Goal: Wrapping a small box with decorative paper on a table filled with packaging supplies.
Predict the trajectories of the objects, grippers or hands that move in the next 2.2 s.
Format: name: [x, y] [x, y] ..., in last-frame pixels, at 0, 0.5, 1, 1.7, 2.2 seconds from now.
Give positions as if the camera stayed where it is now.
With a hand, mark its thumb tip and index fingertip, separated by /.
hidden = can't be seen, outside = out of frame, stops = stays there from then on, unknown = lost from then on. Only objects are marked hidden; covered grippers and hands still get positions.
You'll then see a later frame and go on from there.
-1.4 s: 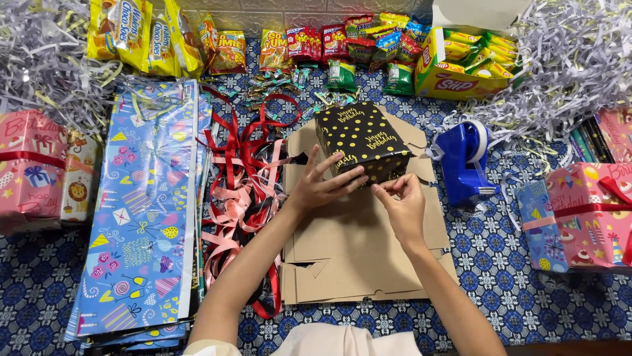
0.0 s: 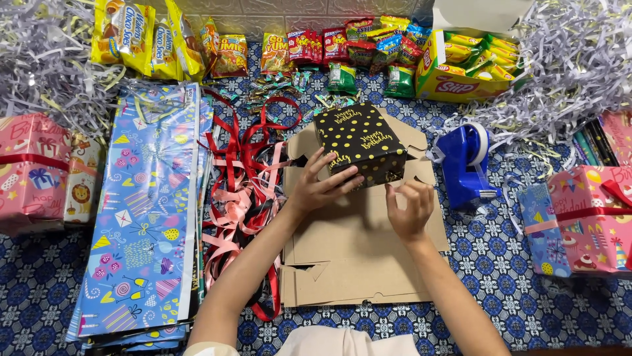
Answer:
black gift box with gold dots: [359, 144] [364, 147] [370, 143] [357, 164] [364, 127]
left hand: [353, 183]/[364, 179] [353, 187]/[366, 184] [352, 177]/[351, 154] [318, 156]/[321, 133] [319, 153]/[328, 142]
right hand: [388, 184]/[397, 191] [389, 193]/[383, 177] [387, 182]/[408, 171] [356, 206]/[349, 194] [362, 156]/[369, 131]

